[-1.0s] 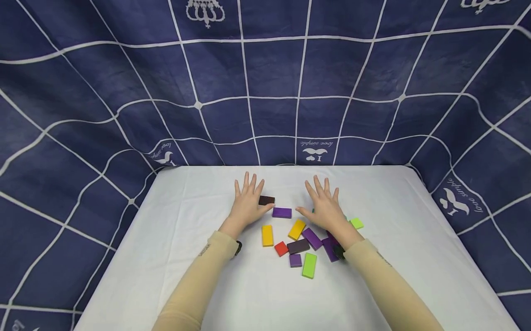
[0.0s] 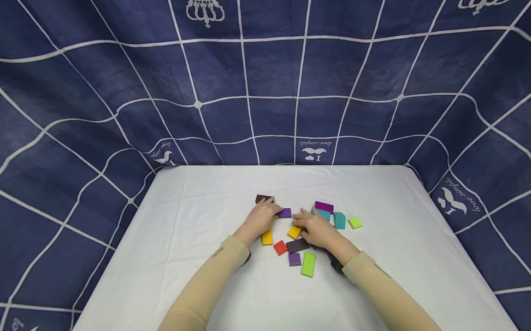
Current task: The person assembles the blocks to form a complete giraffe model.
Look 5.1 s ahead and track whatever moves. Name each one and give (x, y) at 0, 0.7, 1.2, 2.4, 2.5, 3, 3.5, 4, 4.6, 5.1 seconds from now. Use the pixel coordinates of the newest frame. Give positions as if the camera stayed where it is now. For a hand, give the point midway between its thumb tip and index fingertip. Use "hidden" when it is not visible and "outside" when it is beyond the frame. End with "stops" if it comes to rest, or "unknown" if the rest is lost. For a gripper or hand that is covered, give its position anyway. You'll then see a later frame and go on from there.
yellow rectangular block: (295, 231) (299, 222) (296, 217) stops
dark brown rectangular block: (265, 198) (265, 198) (265, 198) (267, 199) (267, 199) (256, 211) (259, 224) (270, 234) (280, 230) (281, 228)
yellow rectangular block: (266, 237) (266, 237) (266, 237) (266, 237) (266, 237) (266, 237) (267, 237) (271, 252) stops
left hand: (277, 214) (272, 219) (275, 220) (261, 199) (262, 200) (250, 214) (254, 230) (264, 239) (272, 234) (272, 232)
right hand: (293, 231) (297, 226) (293, 220) stops

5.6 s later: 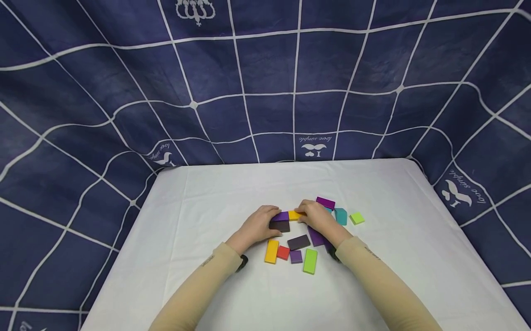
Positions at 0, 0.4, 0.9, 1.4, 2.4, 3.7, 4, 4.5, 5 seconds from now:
dark brown rectangular block: (299, 243) (299, 243) (299, 243) (299, 243) (296, 243) (299, 225) stops
right hand: (294, 216) (294, 216) (294, 216) (293, 216) (295, 238) (297, 227) (296, 222) stops

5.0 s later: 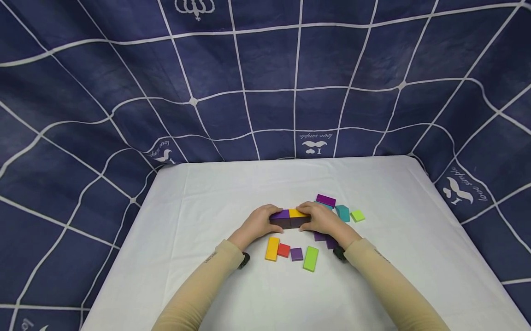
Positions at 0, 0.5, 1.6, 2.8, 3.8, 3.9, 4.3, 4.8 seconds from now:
yellow rectangular block: (272, 248) (272, 248) (273, 248) (260, 217) stops
left hand: (282, 221) (281, 222) (267, 246) (254, 223) (257, 222) (258, 221) (284, 237) (311, 264)

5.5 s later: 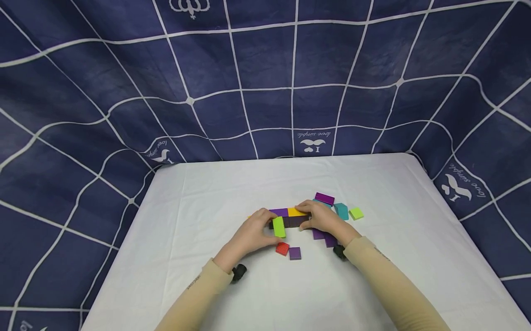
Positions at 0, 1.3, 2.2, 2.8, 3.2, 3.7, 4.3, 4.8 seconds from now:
lime green rectangular block: (279, 227) (274, 239) stops
red square block: (282, 248) (282, 248) (282, 248) (282, 248) (288, 246) (290, 248) (271, 263) (273, 259)
left hand: (278, 233) (272, 247) (274, 240) (277, 240) (286, 246) (291, 251) (272, 268) (271, 264)

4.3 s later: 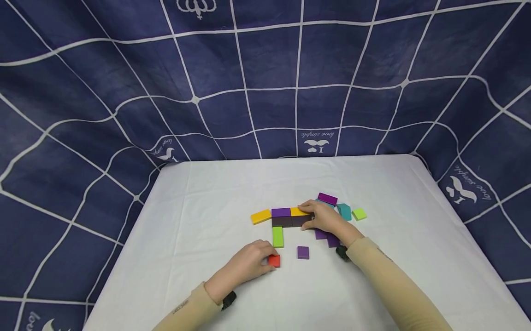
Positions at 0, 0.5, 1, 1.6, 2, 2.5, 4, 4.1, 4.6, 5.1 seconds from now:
purple rectangular block: (281, 212) (281, 212) (281, 212) (281, 212) (281, 212) (284, 212) (282, 223) stops
yellow rectangular block: (299, 211) (299, 211) (299, 211) (299, 211) (299, 211) (299, 212) (297, 223) stops
dark brown rectangular block: (281, 222) (281, 222) (281, 222) (281, 222) (281, 222) (282, 222) (280, 233) stops
dark brown rectangular block: (301, 221) (301, 221) (301, 221) (301, 221) (301, 221) (300, 222) (300, 233) stops
lime green rectangular block: (278, 237) (278, 237) (278, 237) (278, 237) (278, 237) (278, 237) (276, 249) stops
left hand: (274, 266) (274, 262) (274, 259) (271, 242) (278, 225) (277, 228) (276, 241) (276, 241) unknown
right hand: (297, 219) (296, 219) (296, 220) (297, 220) (296, 220) (297, 220) (296, 232) (296, 232) (295, 232) (320, 224)

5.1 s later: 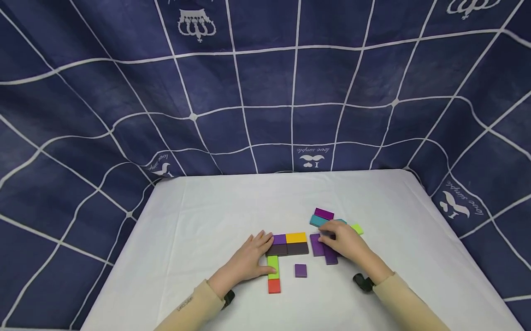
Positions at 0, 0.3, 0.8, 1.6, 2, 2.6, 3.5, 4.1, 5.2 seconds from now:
purple square block: (300, 270) (300, 270) (300, 270) (300, 270) (300, 270) (300, 270) (300, 270) (293, 273) (310, 285)
purple rectangular block: (316, 245) (316, 245) (319, 258) (306, 265) (306, 264) (306, 264) hidden hidden (305, 262)
right hand: (317, 238) (316, 247) (316, 264) (302, 272) (302, 271) (298, 266) (290, 276) (288, 279) (308, 294)

